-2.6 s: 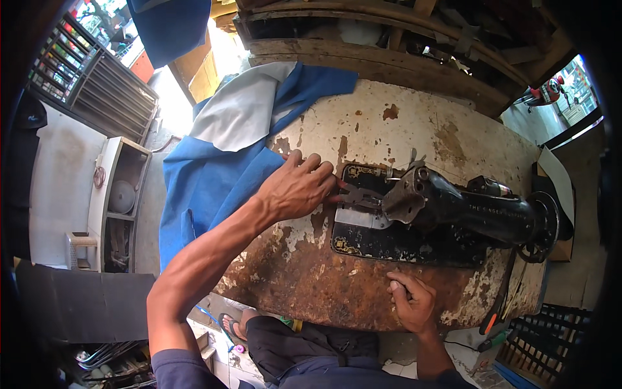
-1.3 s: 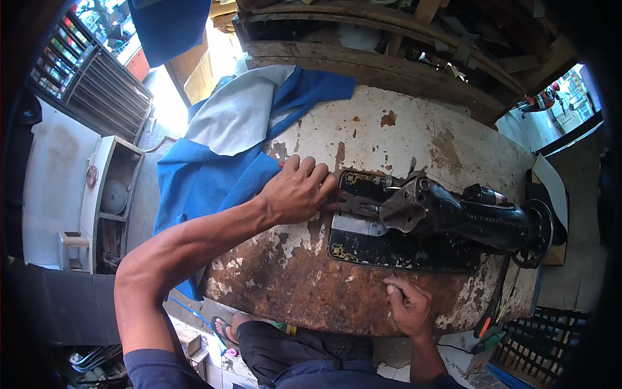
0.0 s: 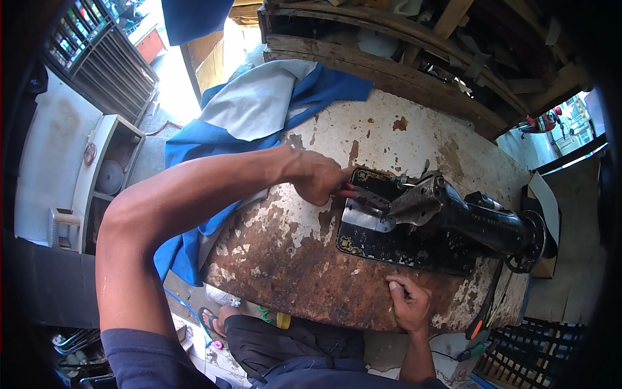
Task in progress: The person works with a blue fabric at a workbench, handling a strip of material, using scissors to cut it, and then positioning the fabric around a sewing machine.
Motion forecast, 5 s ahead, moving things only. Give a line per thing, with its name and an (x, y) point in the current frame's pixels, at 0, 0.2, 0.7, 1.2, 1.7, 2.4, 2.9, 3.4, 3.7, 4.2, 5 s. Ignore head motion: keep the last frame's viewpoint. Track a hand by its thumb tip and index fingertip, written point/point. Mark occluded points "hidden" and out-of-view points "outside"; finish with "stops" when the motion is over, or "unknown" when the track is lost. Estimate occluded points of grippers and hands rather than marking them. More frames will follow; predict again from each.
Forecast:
red-handled pliers: (352, 193) (345, 176) (405, 332) (512, 301) stops
left hand: (329, 190)/(335, 186) (306, 176)/(316, 174) (364, 308)/(366, 302) (357, 198)/(361, 186) (357, 198)/(364, 188) (372, 201)/(378, 186) (379, 197)/(380, 185) (376, 194)/(376, 183) (364, 181)/(363, 174) (355, 177)/(360, 161) (373, 190)/(369, 184)
right hand: (394, 284)/(391, 278) (393, 283)/(391, 275) (399, 353)/(435, 308) (520, 299)/(530, 292) (395, 233)/(408, 219) (379, 210)/(391, 202) (379, 212)/(393, 203) (379, 210)/(390, 199) (376, 209)/(389, 194) (375, 209)/(389, 191) (424, 234)/(435, 220)

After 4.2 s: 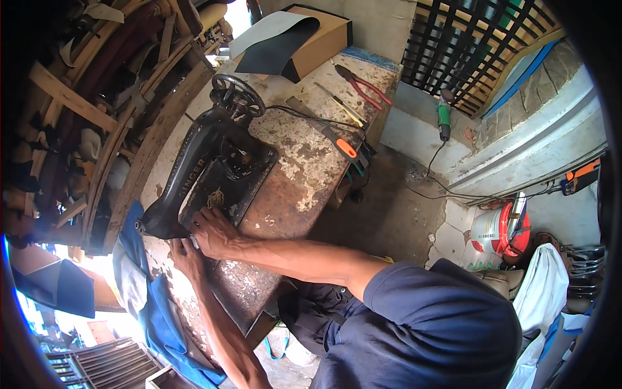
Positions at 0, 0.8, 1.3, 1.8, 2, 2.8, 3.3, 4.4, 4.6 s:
small metal presser foot: hidden (221, 203) (217, 242) (230, 256) (226, 251) (206, 229) (208, 229) (205, 229) (207, 234)
left hand: (187, 239)/(178, 231) (193, 231)/(193, 230) (215, 249)/(211, 241) (231, 257)/(223, 250) (224, 253)/(216, 243) (197, 231)/(193, 227) (194, 233)/(193, 228) (195, 245)/(181, 229) (196, 243)/(183, 227)
right hand: (202, 236)/(193, 221) (218, 206)/(211, 193) (212, 237)/(209, 234) (230, 254)/(222, 249) (225, 242)/(222, 239) (206, 218)/(203, 214) (206, 211)/(211, 212) (206, 215)/(201, 211) (210, 230)/(204, 224)

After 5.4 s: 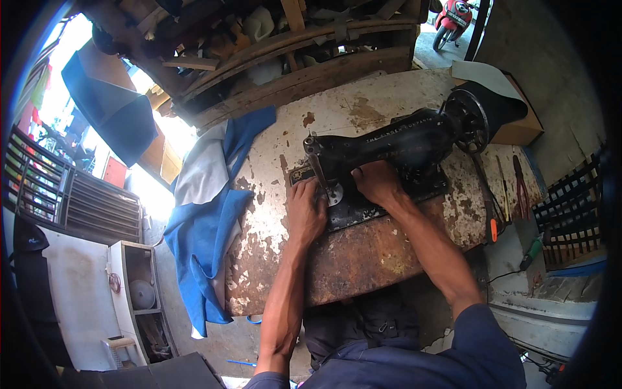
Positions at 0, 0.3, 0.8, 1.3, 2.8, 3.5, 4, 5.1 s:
red-handled pliers: (521, 185) (521, 185) (521, 185) (521, 186) (267, 200) (293, 191) stops
left hand: (323, 197)/(318, 179) (316, 191)/(317, 185) (313, 194)/(317, 188) (326, 202)/(323, 183) (268, 225)/(256, 225) (283, 203)/(283, 196) (286, 204)/(283, 199) (298, 200)/(284, 184)
right hand: (354, 172)/(360, 176) (355, 171)/(360, 179) (356, 173)/(357, 173) (521, 195)/(530, 188) (379, 248)/(374, 239) (384, 243)/(378, 241) stops

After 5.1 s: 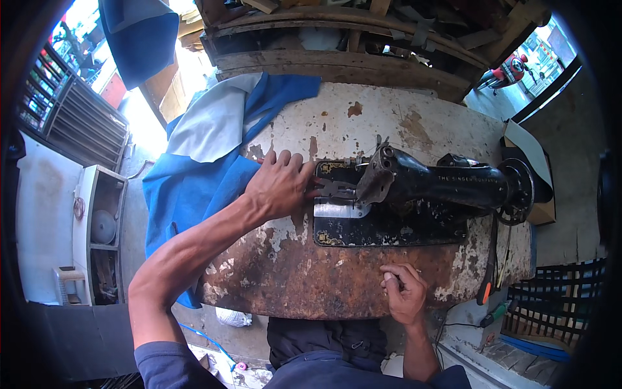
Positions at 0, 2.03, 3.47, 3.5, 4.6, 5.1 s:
red-handled pliers: (323, 188) hidden (515, 262) stops
blue fabric panel with white backing: (211, 124) (211, 124) (199, 139) (200, 145) hidden (33, 233)
left hand: (315, 194)/(304, 170) (394, 224)/(381, 197) (172, 144)/(174, 132) (171, 148)/(173, 135) unknown
right hand: (390, 276)/(385, 269) (527, 177)/(519, 172) (453, 227)/(477, 175) (395, 246)/(444, 162) unknown

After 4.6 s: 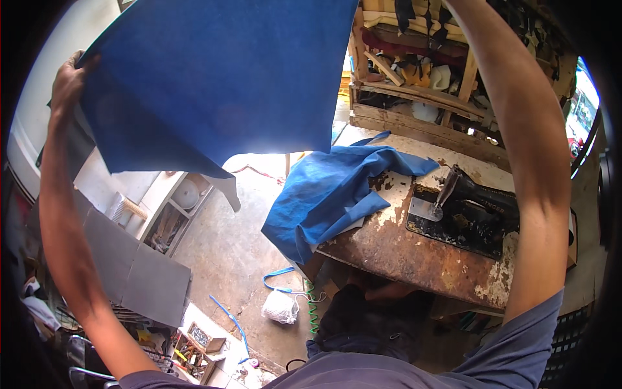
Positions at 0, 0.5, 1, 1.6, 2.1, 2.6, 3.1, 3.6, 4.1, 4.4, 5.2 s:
blue fabric panel with white backing: (219, 83) (223, 120) (264, 153) (269, 123) (203, 146) (241, 200) (297, 236) (332, 206) (299, 189) (293, 232) (230, 314)
crumpled blue fabric piece: (328, 190) (328, 190) (328, 190) (328, 190) (328, 190) (328, 190) (328, 190) (328, 190) (328, 190) (328, 190) (381, 126)
left hand: (101, 52)/(93, 54) (64, 131)/(67, 126) (77, 108)/(80, 97) (88, 119)/(85, 120) outside (87, 90)/(94, 94) (132, 205)/(136, 203) (221, 157)/(215, 158) (318, 246)/(322, 202) (271, 264)/(265, 255) (200, 328)/(189, 317)

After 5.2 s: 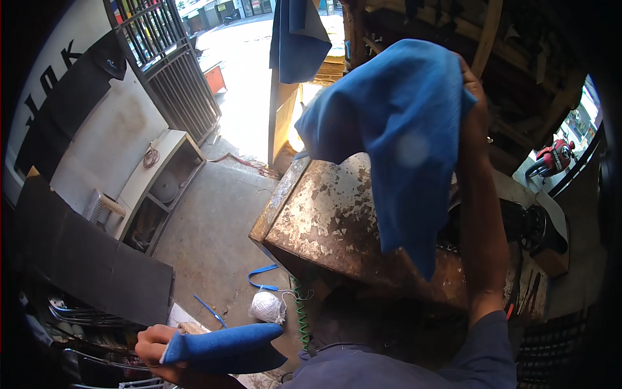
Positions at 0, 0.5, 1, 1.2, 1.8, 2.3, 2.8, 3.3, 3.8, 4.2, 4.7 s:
blue fabric panel with white backing: (224, 348) (249, 310) (247, 300) (250, 302) (275, 311) (278, 253) (293, 289) (257, 321) stops
crumpled blue fabric piece: (403, 131) (433, 192) (560, 198) (545, 221) stops
long blue fabric strip: (368, 134) (368, 134) (368, 134) (368, 134) (344, 156) (358, 266) (412, 331) (393, 320) (350, 305) (351, 277) (389, 181)
left hand: (193, 368)/(178, 353) (178, 333)/(174, 319) (205, 288)/(201, 279) (212, 278)/(209, 272) (270, 286)/(259, 261) (311, 271)/(316, 261) (286, 283)/(283, 275) (218, 280)/(202, 265) (237, 291)/(237, 291) (191, 245)/(189, 251) (291, 62)/(273, 44)
right hand: (439, 68)/(424, 59) (539, 118)/(529, 102) (593, 229)/(596, 238) (572, 178)/(580, 176) (306, 181)/(308, 180) (444, 355)/(442, 347) (440, 359)/(438, 358) (411, 315)/(407, 309) (447, 296)/(444, 293) (489, 276)/(488, 272) (492, 206)/(488, 207)

